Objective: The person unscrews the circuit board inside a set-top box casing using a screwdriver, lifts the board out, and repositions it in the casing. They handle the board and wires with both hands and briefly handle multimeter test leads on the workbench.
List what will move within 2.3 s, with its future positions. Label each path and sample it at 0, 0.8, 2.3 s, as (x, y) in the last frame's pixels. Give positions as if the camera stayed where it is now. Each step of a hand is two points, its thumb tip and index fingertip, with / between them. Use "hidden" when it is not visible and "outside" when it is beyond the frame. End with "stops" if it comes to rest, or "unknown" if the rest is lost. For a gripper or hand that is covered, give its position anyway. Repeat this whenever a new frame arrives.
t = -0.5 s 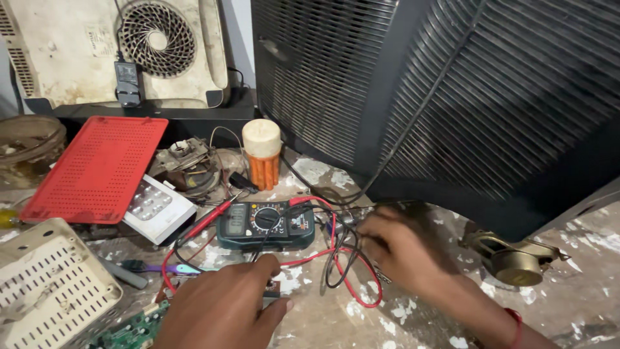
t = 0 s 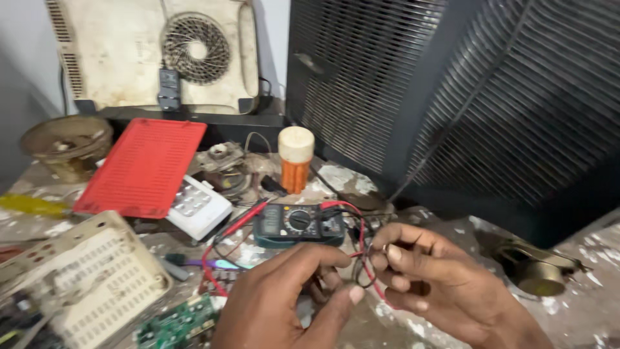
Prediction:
small metal screw: (386, 249) hidden outside
left hand: (352, 295)/(342, 263) (142, 278)/(142, 261) outside
right hand: (395, 251)/(380, 248) (200, 252)/(202, 257) (5, 199)/outside

